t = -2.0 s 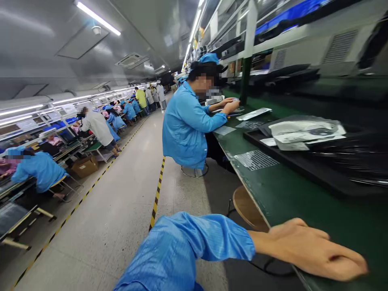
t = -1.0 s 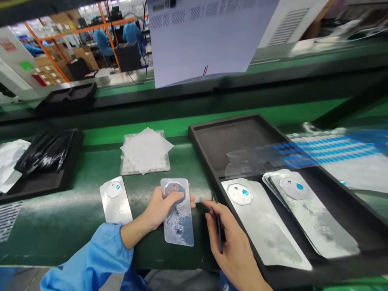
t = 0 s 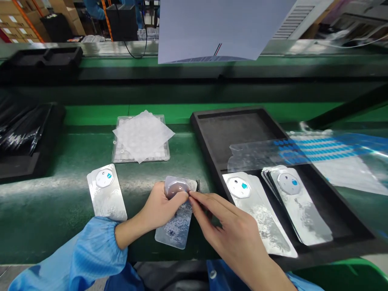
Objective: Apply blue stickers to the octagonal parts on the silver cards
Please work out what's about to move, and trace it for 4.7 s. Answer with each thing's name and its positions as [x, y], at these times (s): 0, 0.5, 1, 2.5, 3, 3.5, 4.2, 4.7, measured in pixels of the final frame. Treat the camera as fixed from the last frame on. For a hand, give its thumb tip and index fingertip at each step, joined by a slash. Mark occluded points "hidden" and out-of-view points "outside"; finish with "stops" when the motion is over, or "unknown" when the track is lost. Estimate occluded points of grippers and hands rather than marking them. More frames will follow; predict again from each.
left hand: [186, 193]/[174, 202] [187, 199]/[178, 205] [191, 200]/[187, 206] [190, 202]/[186, 207] [189, 204]/[187, 207] [189, 204]/[186, 210] stops
right hand: [196, 199]/[188, 195] [193, 196]/[187, 195] [192, 198]/[188, 197] [195, 203]/[189, 203] [196, 202]/[193, 203] [199, 203]/[195, 205] stops

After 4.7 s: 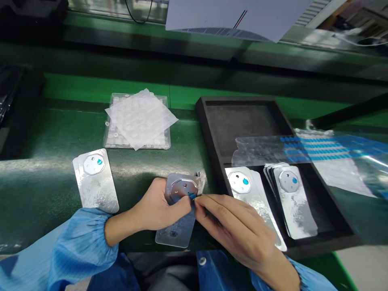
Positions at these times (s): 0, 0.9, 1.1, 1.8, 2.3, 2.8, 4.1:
left hand: [190, 201]/[186, 205] [191, 205]/[183, 209] [192, 205]/[184, 208] [194, 199]/[188, 200] [193, 199]/[188, 202] [191, 188]/[179, 198] [187, 190]/[173, 198]
right hand: [203, 200]/[200, 203] [204, 201]/[201, 203] [204, 200]/[201, 203] [201, 194]/[199, 196] [200, 194]/[198, 194] [193, 194]/[191, 181] [192, 193]/[190, 179]

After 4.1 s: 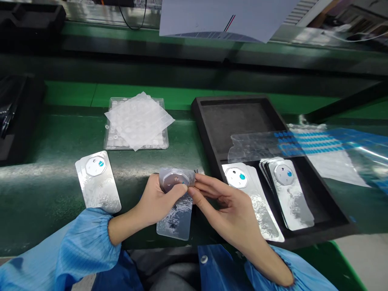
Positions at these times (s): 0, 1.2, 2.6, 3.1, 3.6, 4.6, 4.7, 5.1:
silver card with octagonal part: [175, 204] [179, 202] [179, 206] [178, 205] [180, 206] [181, 205] stops
left hand: [185, 187]/[173, 195] [191, 185]/[187, 196] [191, 190]/[188, 199] [191, 190]/[188, 199] [190, 190]/[187, 199] [190, 187]/[183, 201] [191, 187]/[183, 202] [193, 189]/[192, 201]
right hand: [191, 189]/[188, 176] [199, 185]/[190, 182] [195, 188]/[191, 186] [194, 188]/[191, 188] [195, 190]/[193, 190] [199, 193]/[195, 192] [201, 192]/[197, 191] [196, 195]/[191, 195]

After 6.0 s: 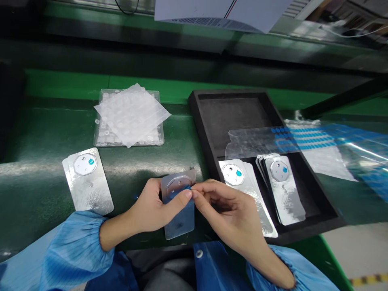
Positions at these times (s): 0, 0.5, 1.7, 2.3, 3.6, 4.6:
silver card with octagonal part: [179, 205] [179, 205] [179, 204] [181, 212] [181, 220] [183, 221]
left hand: [192, 191]/[183, 202] [188, 191]/[177, 203] [191, 193]/[182, 203] [187, 189]/[185, 195] [189, 194]/[184, 198] [190, 206]/[190, 208]
right hand: [191, 191]/[190, 197] [191, 191]/[189, 197] [191, 192]/[190, 199] [196, 185]/[192, 181] [196, 190]/[192, 190] [213, 217]/[192, 200]

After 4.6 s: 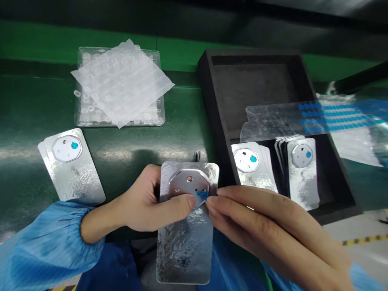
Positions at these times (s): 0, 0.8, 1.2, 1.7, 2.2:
silver card with octagonal part: [186, 220] [186, 220] [185, 216] [186, 212] [188, 197]
left hand: [196, 201]/[196, 203] [197, 202]/[169, 209] [198, 202]/[170, 211] [201, 196]/[183, 208] [197, 184]/[208, 193]
right hand: [225, 215]/[200, 196] [232, 227]/[214, 207] [229, 227]/[214, 206] [208, 189]/[210, 183] [192, 174]/[189, 178]

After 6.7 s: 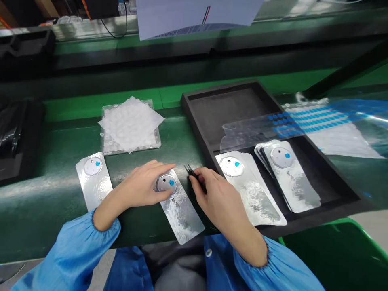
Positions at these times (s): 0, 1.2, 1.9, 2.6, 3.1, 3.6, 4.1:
black tweezers: [198, 181] [203, 197] [201, 203] stops
left hand: [169, 190]/[174, 167] [174, 194]/[173, 191] stops
right hand: [194, 176]/[193, 177] [186, 192]/[184, 186] [187, 198]/[182, 188] stops

